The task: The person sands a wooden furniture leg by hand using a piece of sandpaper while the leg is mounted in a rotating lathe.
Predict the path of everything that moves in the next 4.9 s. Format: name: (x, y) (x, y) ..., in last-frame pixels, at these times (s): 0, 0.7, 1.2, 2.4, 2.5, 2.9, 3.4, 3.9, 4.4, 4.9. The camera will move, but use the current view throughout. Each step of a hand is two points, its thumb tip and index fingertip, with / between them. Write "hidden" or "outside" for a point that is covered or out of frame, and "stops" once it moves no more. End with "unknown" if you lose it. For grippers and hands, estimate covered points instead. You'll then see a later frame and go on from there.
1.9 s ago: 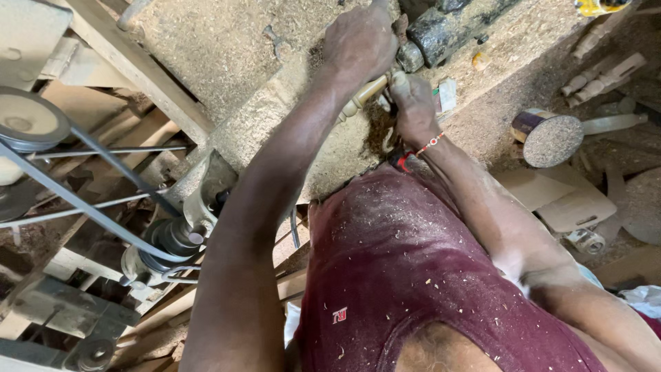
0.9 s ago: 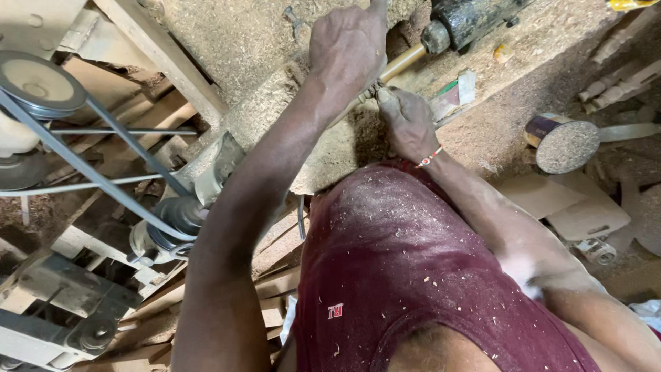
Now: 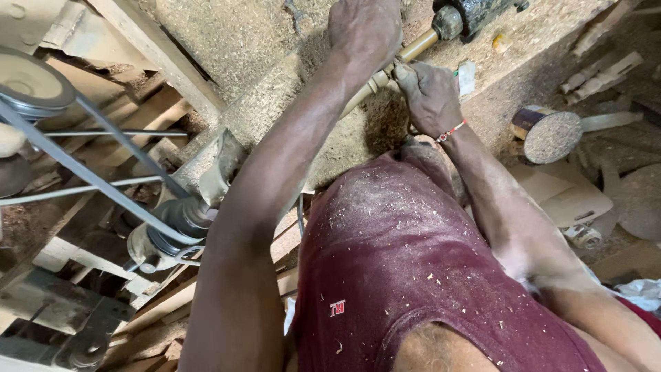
brown twisted rope: (393, 68) (392, 90) (385, 89) (378, 91) (376, 89) (376, 93) (380, 89) (394, 85) (385, 97) (375, 107)
left hand: (379, 10)/(384, 16) (381, 35)/outside (382, 25)/(392, 15) (369, 31)/(373, 35) (363, 29)/(367, 37) (351, 33)/(356, 35) (366, 29)/(369, 38) (387, 36)/(390, 31) (372, 56)/(381, 56) (370, 63)/(385, 67)
right hand: (399, 73)/(413, 95) (396, 95)/(409, 100) (390, 99)/(390, 114) (384, 103)/(378, 108) (381, 93)/(371, 98) (384, 100)/(376, 110) (387, 97)/(391, 94) (399, 91)/(391, 110) (393, 107)/(391, 121) (384, 116)/(386, 112)

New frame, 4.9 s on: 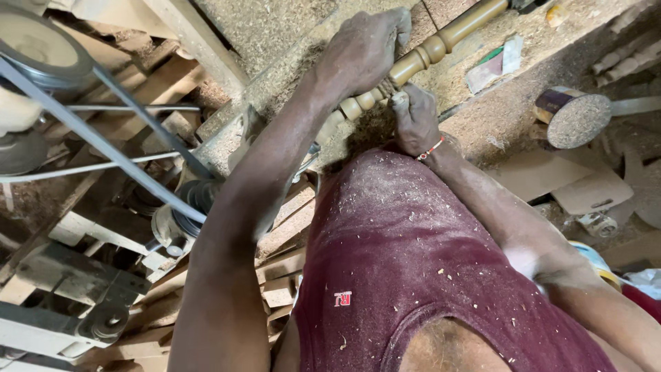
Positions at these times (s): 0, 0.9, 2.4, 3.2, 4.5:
brown twisted rope: (387, 89) (371, 93) (358, 100) (369, 95) (348, 106)
left hand: (384, 40)/(400, 45) (372, 42)/(374, 47) (364, 43)/(361, 49) (366, 14)/(364, 38) outside/(341, 22)
right hand: (396, 100)/(397, 95) (374, 103)/(380, 122) (368, 112)/(374, 124) (386, 139)/(375, 140) (389, 132)/(393, 131)

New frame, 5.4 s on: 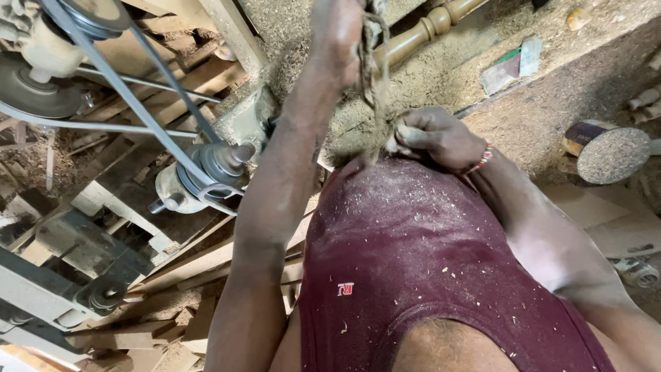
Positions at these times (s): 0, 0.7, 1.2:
brown twisted rope: (374, 83) (351, 82) (371, 89)
left hand: outside (313, 19)/(369, 24) (352, 17)/(363, 32)
right hand: (396, 133)/(392, 143) (381, 101)/(390, 93) (400, 80)/(396, 91)

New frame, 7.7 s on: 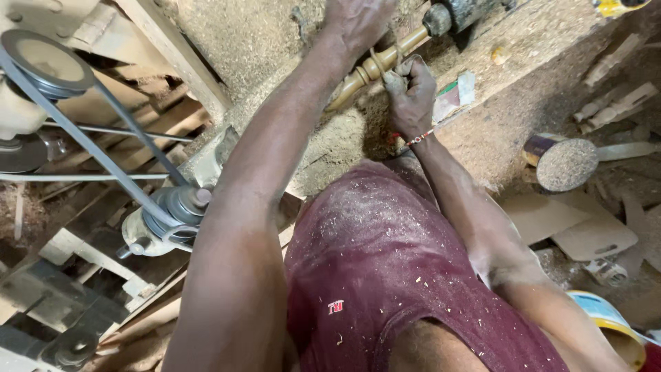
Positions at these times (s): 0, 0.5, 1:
brown twisted rope: (386, 62) (332, 142) (309, 205)
right hand: (387, 70)/(396, 79) (376, 136)/(379, 134) (314, 218)/(307, 193)

